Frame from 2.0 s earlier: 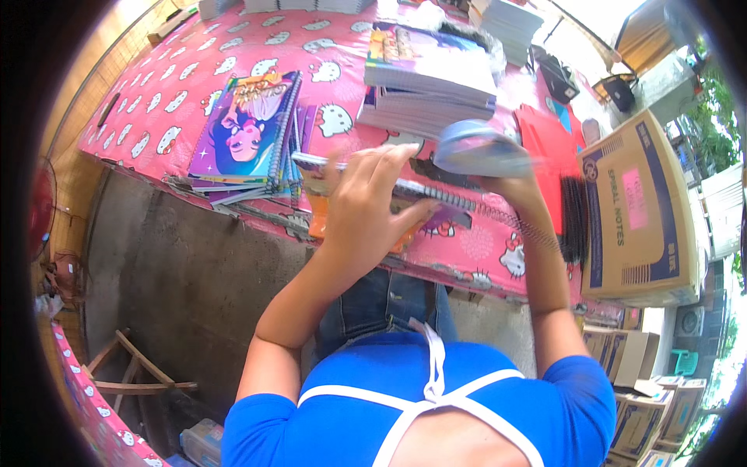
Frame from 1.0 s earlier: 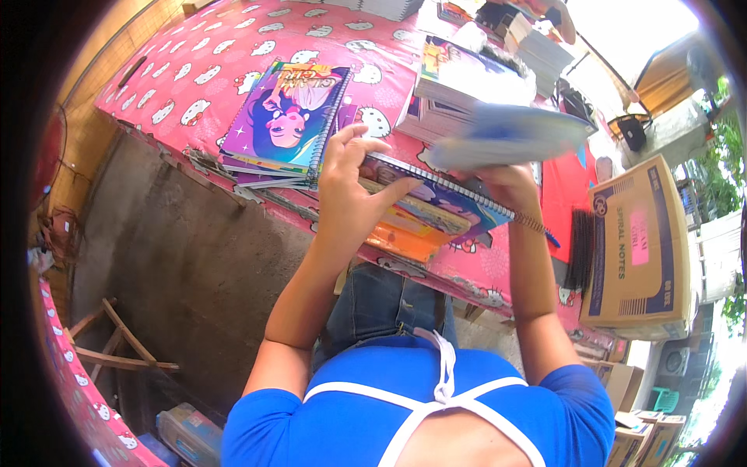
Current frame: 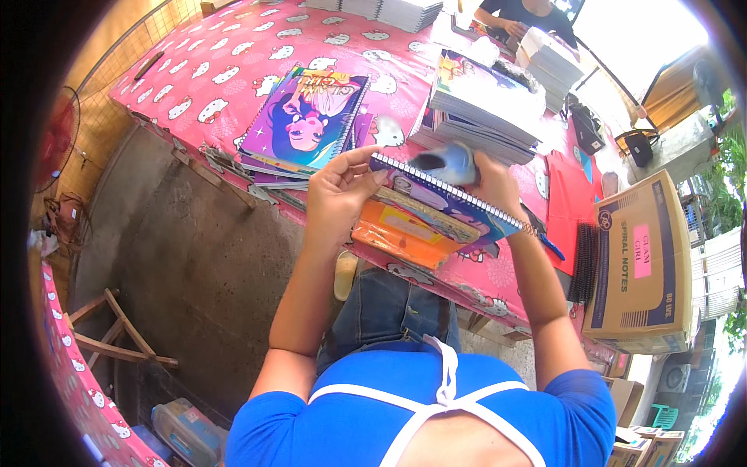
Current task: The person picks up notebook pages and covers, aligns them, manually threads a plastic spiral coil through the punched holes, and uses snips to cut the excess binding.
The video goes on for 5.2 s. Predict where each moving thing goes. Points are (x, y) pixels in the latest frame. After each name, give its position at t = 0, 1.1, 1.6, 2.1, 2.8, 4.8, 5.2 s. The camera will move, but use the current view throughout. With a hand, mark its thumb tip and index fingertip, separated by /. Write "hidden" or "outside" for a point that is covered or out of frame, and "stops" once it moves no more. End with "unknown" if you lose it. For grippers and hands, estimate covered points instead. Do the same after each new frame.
blue camouflage slipper: (449, 163) (442, 186) stops
blue-handled snips: (546, 239) (469, 263) (462, 278) (520, 263) (564, 250) stops
Glam Girl notebook: (444, 208) (404, 183) (405, 182) (296, 121) stops
Glam Girl notebook: (488, 91) (488, 91) (488, 91) (488, 91) (451, 147) (454, 207) (454, 207)
black spiral coil: (453, 191) (459, 208) (462, 204) (264, 103) stops
left hand: (388, 174)/(380, 146) (434, 242)/(443, 236) (433, 237)/(434, 239) (244, 130)/(221, 140) (410, 121)/(411, 101) (388, 184)/(359, 133) (485, 226)/(486, 182)
right hand: (463, 184)/(469, 166) (462, 283)/(465, 255) (467, 269)/(444, 272) (538, 214)/(555, 204) (509, 198)/(519, 180) (663, 252)/(664, 248) (582, 233)/(586, 237)

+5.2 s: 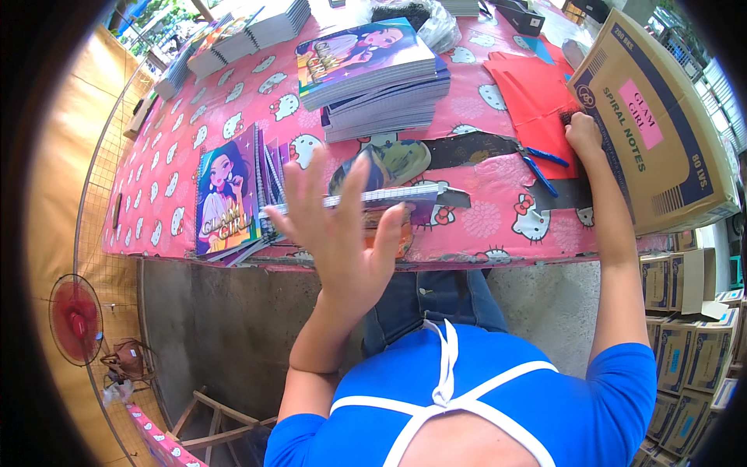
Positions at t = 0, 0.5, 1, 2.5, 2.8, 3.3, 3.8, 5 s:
blue camouflage slipper: (385, 163) (385, 163) (385, 163) (376, 144) (446, 155) (422, 122) (403, 110) (354, 170)
Glam Girl notebook: (379, 204) (355, 208) (350, 225) (346, 214) (350, 206) (355, 216) (352, 214) (283, 215)
black spiral coil: hidden (460, 198) (451, 208) (467, 197) (481, 193) (467, 180) (419, 172) (363, 179)
left hand: (394, 206)/(361, 166) (415, 216)/(404, 198) (418, 237)/(408, 220) (414, 207)/(385, 196) (414, 207)/(384, 197) (361, 206)/(331, 195) (340, 203)/(302, 192) (343, 256)/(332, 242)
right hand: (570, 122)/(576, 123) (471, 200)/(458, 180) (470, 203)/(442, 205) (419, 163)/(415, 146) (453, 165)/(445, 146) (418, 156)/(415, 136) (395, 162)/(381, 139) (525, 173)/(542, 150)

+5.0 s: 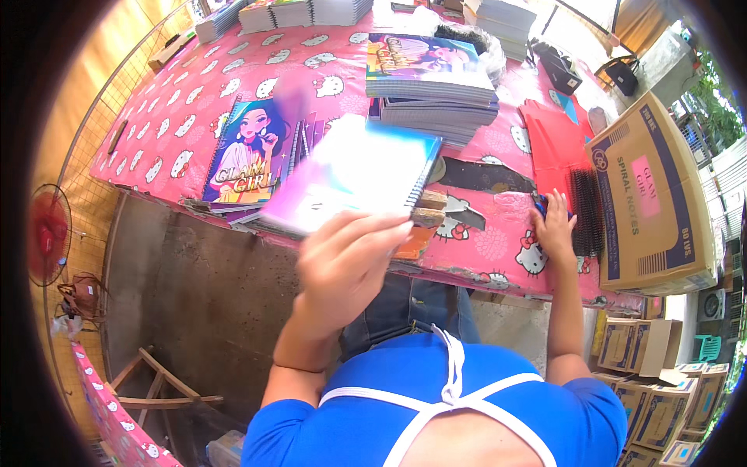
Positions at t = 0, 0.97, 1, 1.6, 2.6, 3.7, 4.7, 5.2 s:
Glam Girl notebook: (356, 181) (283, 145) (259, 139) (256, 145) stops
Glam Girl notebook: (427, 61) (427, 61) (427, 61) (427, 61) (432, 59) (397, 132) (434, 204) (395, 208)
black spiral coil: (424, 175) (281, 106) (253, 104) (300, 134) stops
left hand: (399, 239)/(410, 219) (199, 168)/(183, 174) (162, 169)/(147, 177) (284, 135)/(259, 109) (556, 385)/(585, 347) (345, 128)/(341, 119) (444, 201)/(427, 140) (449, 227)/(452, 214)
right hand: (529, 214)/(548, 197) (521, 208)/(529, 194) (526, 208)/(536, 195) (378, 91)/(361, 77) (374, 85)/(365, 75) (468, 161)/(485, 122) (563, 181)/(567, 179) (489, 226)/(488, 209)

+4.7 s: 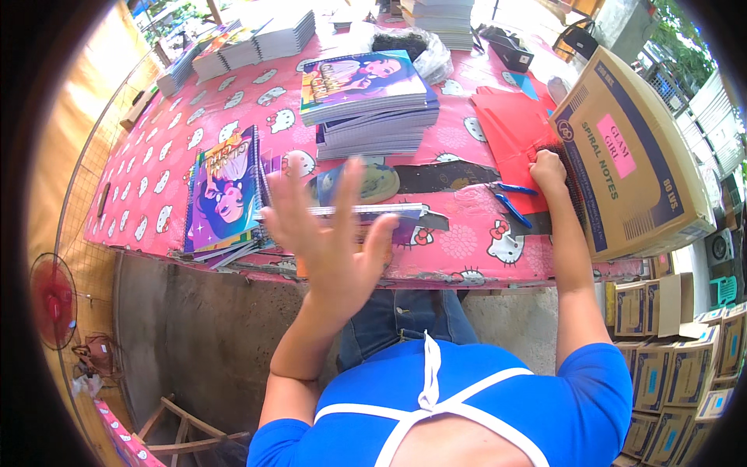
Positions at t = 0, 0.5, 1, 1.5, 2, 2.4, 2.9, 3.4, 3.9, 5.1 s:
blue camouflage slipper: (364, 182) (364, 182) (364, 182) (364, 182) (338, 178) (430, 169) (445, 144) (418, 139) (374, 133) (349, 185)
blue-handled snips: (510, 198) (510, 198) (510, 198) (510, 198) (510, 198) (510, 198) (510, 198) (510, 198) (510, 198) (494, 201)
Glam Girl notebook: (368, 219) (342, 229) (337, 233) (339, 221) (342, 226) (343, 223) (346, 228) (351, 226) (344, 227) (316, 208)
black spiral coil: hidden (437, 222) (432, 225) (417, 212) (455, 224) (458, 214) (429, 208) (393, 204) (368, 200) (371, 200)
left hand: (382, 213)/(343, 162) (399, 236)/(396, 224) (399, 243)/(397, 224) (397, 224)/(382, 208) (398, 227)/(376, 203) (396, 221)/(373, 214) (364, 225)/(334, 215) (335, 223)/(301, 208) (302, 217)/(259, 198) (362, 250)/(353, 240)
right hand: (533, 161)/(538, 158) (441, 227)/(434, 211) (448, 232)/(430, 223) (421, 212)/(422, 202) (379, 191)/(376, 177) (446, 199)/(442, 178) (419, 185)/(407, 159) (382, 187)/(373, 169) (349, 190)/(334, 164) (490, 211)/(494, 188)

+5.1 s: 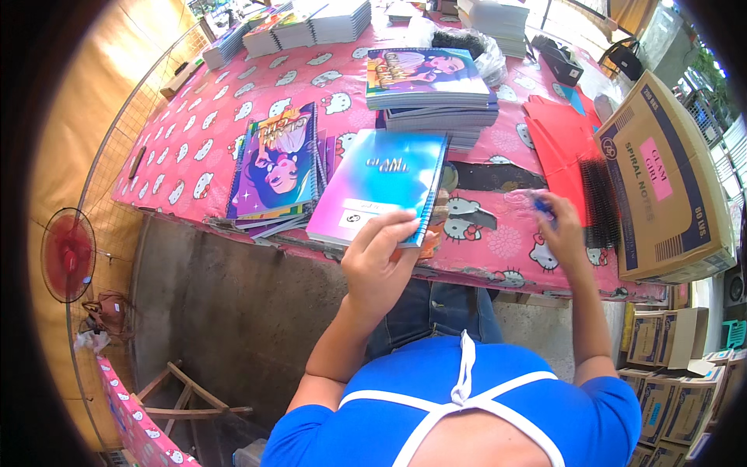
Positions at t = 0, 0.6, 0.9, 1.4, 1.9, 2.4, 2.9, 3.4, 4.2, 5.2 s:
blue-handled snips: (542, 207) (462, 243) (558, 202) (560, 203) (562, 205) stops
Glam Girl notebook: (381, 187) (376, 179) (270, 165) (262, 160) stops
Glam Girl notebook: (425, 72) (425, 72) (425, 72) (425, 72) (431, 73) (449, 167) (421, 203) (428, 203) (423, 208) (418, 218)
black spiral coil: (434, 187) (419, 178) (233, 161) stops
black spiral coil: hidden hidden hidden hidden hidden hidden hidden hidden (515, 215) (507, 228)
left hand: (421, 234)/(415, 222) (384, 207)/(379, 208) (221, 191)/(223, 204) (216, 206)/(205, 210) (383, 163)/(373, 143) (384, 170)/(378, 137) (389, 215)/(346, 178) (474, 210)/(464, 169) (478, 224)/(470, 209) (473, 239)/(470, 223)
right hand: (537, 215)/(543, 194) (474, 253)/(461, 236) (551, 207)/(563, 193) (375, 103)/(362, 91) (382, 77)/(371, 65) (491, 206)/(501, 177) (451, 267)/(492, 207) (590, 159)/(594, 162) (509, 224)/(507, 205) (512, 236)/(503, 223)

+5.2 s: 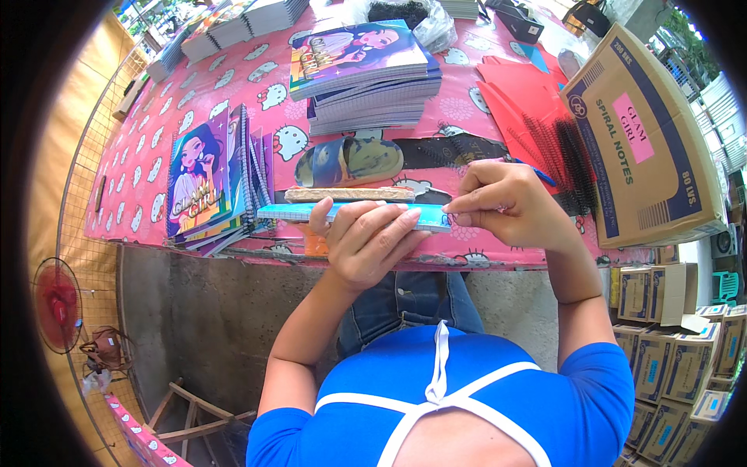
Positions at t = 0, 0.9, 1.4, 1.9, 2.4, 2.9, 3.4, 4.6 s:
blue camouflage slipper: (348, 161) (348, 161) (452, 109) (499, 131) (481, 128) (403, 109) (348, 153) hidden
blue-handled snips: (539, 175) (539, 175) (539, 175) (539, 175) (539, 175) (539, 175) (539, 175) (421, 260)
Glam Girl notebook: (353, 216) (352, 213) (353, 206) (358, 208) (368, 205) (357, 199) (363, 195) (325, 189)
black spiral coil: (458, 215) (472, 212) (468, 212) (480, 199) (433, 182) (382, 178) (366, 176) (382, 184)
left hand: (419, 230)/(412, 215) (420, 219)/(410, 204) (417, 210)/(395, 202) (390, 201)/(357, 165) (361, 194)/(333, 176) (329, 187)/(279, 168) (292, 185)/(274, 165) (368, 239)/(366, 228)
right hand: (465, 223)/(451, 210) (453, 158)/(450, 140) (442, 152)/(436, 132) (453, 159)/(448, 141) (419, 156)/(413, 136) (376, 158)/(358, 130) (387, 165)/(371, 128) (427, 262)/(421, 219)

